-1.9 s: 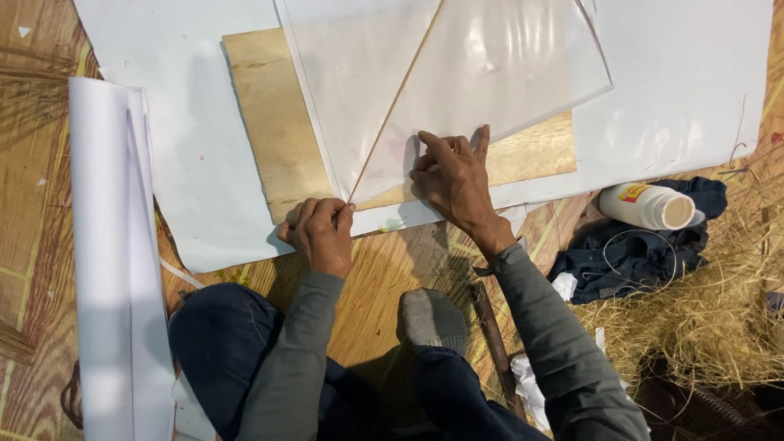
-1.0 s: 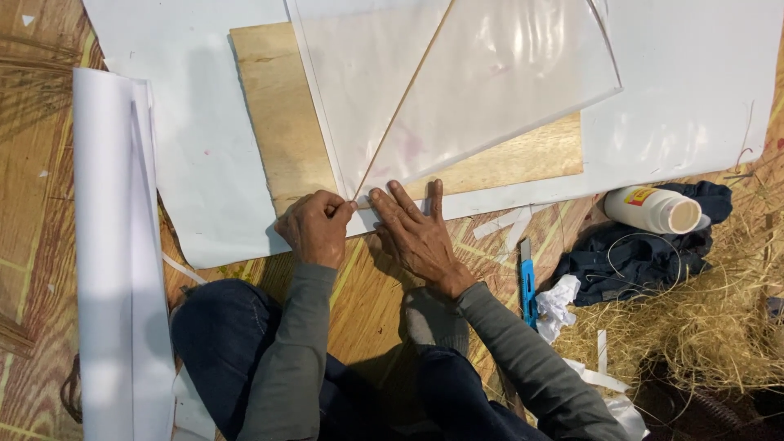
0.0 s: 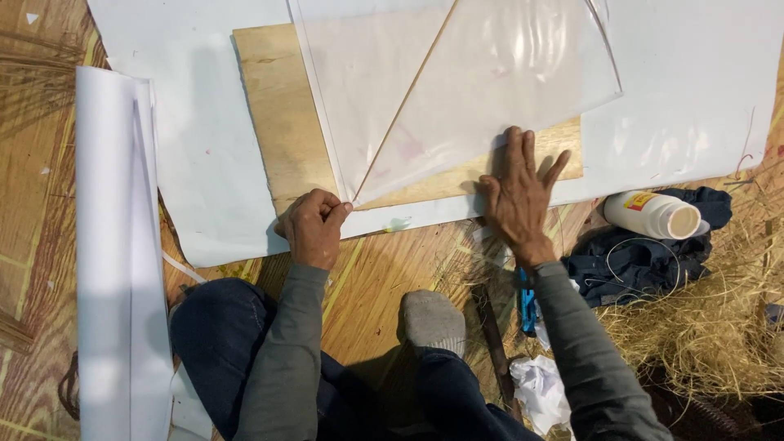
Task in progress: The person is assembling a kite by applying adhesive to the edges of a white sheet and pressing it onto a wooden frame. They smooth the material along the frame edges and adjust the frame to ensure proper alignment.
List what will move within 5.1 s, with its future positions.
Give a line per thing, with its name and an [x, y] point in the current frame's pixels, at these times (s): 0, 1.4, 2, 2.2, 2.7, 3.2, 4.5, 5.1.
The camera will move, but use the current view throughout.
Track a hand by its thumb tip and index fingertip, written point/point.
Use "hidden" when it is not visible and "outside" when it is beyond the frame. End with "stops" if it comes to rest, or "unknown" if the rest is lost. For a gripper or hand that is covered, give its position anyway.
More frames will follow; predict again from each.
translucent white kite with wooden frame: [445, 70] [444, 69] [425, 83] [409, 84] [410, 83] [413, 83] [411, 79] [407, 70]
left hand: [343, 201]/[338, 205] [339, 205]/[335, 207] [336, 195]/[329, 180] [368, 202]/[356, 176] [442, 230]/[440, 187] [448, 225]/[446, 181] [455, 224]/[457, 182] [469, 205]/[470, 162]
right hand: [484, 173]/[510, 126] [495, 157]/[490, 124] [425, 189]/[412, 144] [412, 185]/[405, 149] [446, 220]/[466, 185] [466, 207]/[492, 172] [555, 181]/[598, 154] [566, 156]/[604, 121]

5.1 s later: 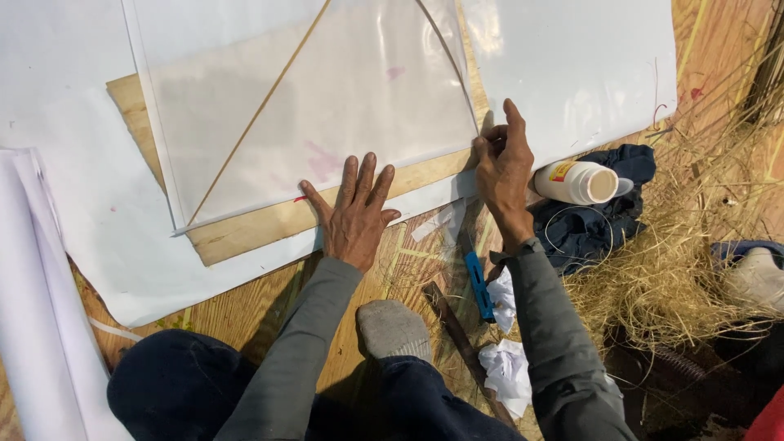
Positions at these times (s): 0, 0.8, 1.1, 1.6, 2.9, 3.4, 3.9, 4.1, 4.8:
translucent white kite with wooden frame: [304, 88] [303, 87] [302, 87] [308, 81] [311, 87] [314, 91] [321, 99] stops
left hand: [399, 209]/[389, 166] [400, 210]/[389, 167] [379, 223]/[356, 173] [281, 245]/[225, 207] [279, 212]/[282, 203] [278, 216]/[280, 213] [282, 224]/[285, 222] [283, 227]/[288, 226] [285, 229]/[288, 229]
right hand: [483, 142]/[508, 103] [444, 176]/[461, 139] [445, 176]/[460, 142] [448, 177]/[465, 141] [445, 156]/[432, 136] [450, 159]/[437, 140] [453, 165]/[444, 147] [454, 166]/[445, 149] [454, 169]/[447, 152]

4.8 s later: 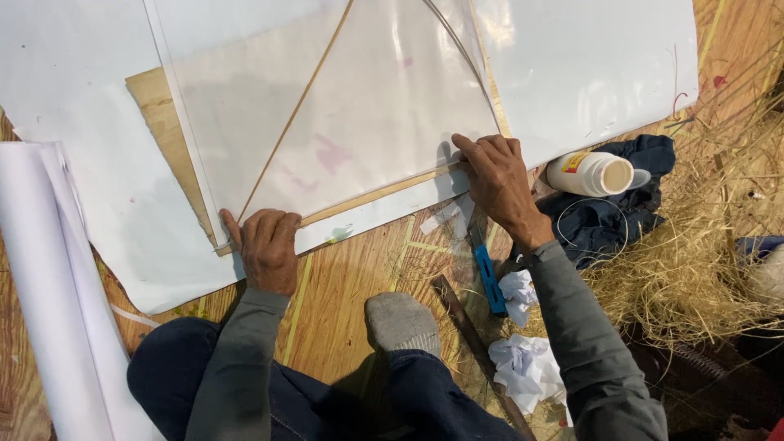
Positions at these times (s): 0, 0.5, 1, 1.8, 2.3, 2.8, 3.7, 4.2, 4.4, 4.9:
left hand: [295, 220]/[298, 220] [297, 220]/[299, 221] [361, 223]/[357, 196] [361, 225]/[360, 201] [361, 199]/[360, 201] [357, 199]/[359, 200] [354, 200]/[360, 199] [360, 205]/[362, 196] stops
right hand: [462, 160]/[454, 143] [461, 158]/[455, 140] [476, 177]/[475, 145] [526, 179]/[533, 160] [573, 187]/[599, 187] [570, 188]/[596, 183] [505, 178]/[510, 144] [513, 179]/[500, 154] [517, 175]/[511, 146] [456, 192]/[457, 163]

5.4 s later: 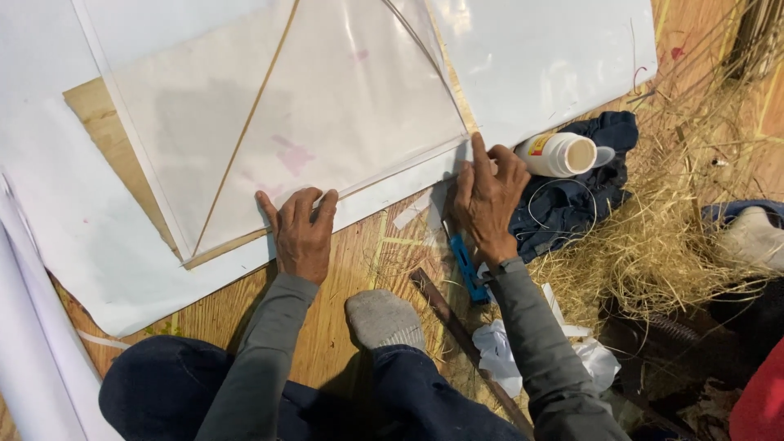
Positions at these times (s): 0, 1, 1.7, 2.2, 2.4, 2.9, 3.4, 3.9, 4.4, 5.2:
left hand: [333, 208]/[331, 196] [334, 209]/[332, 197] [334, 210]/[333, 197] [334, 209]/[332, 196] [333, 207]/[332, 195] [334, 208]/[332, 195] [323, 209]/[334, 193] [321, 216]/[330, 195] [294, 234]/[301, 207] [303, 237]/[304, 215]
right hand: [466, 164]/[475, 136] [414, 186]/[421, 148] [453, 165]/[462, 129] [408, 189]/[413, 155] [403, 198]/[404, 163] [400, 197]/[409, 160] [552, 162]/[585, 157] [540, 171]/[565, 159] [541, 167]/[576, 154] [355, 226]/[344, 197]

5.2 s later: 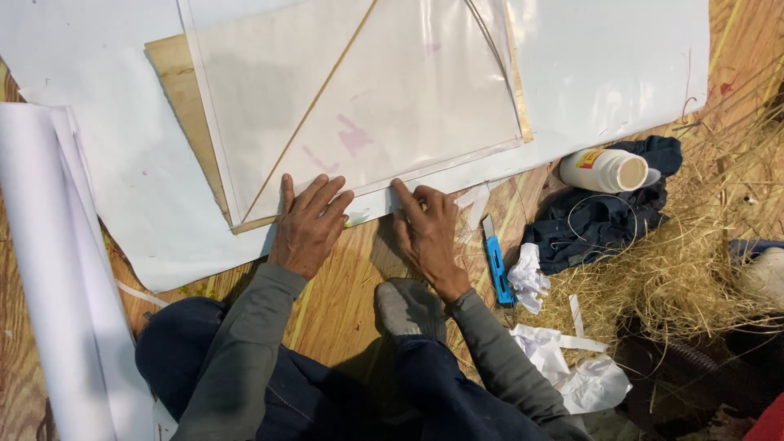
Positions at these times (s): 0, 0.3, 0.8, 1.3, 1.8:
right hand: [400, 213]/[394, 183] [391, 211]/[399, 176] [453, 180]/[464, 155] [410, 209]/[413, 188] [595, 190]/[624, 177]

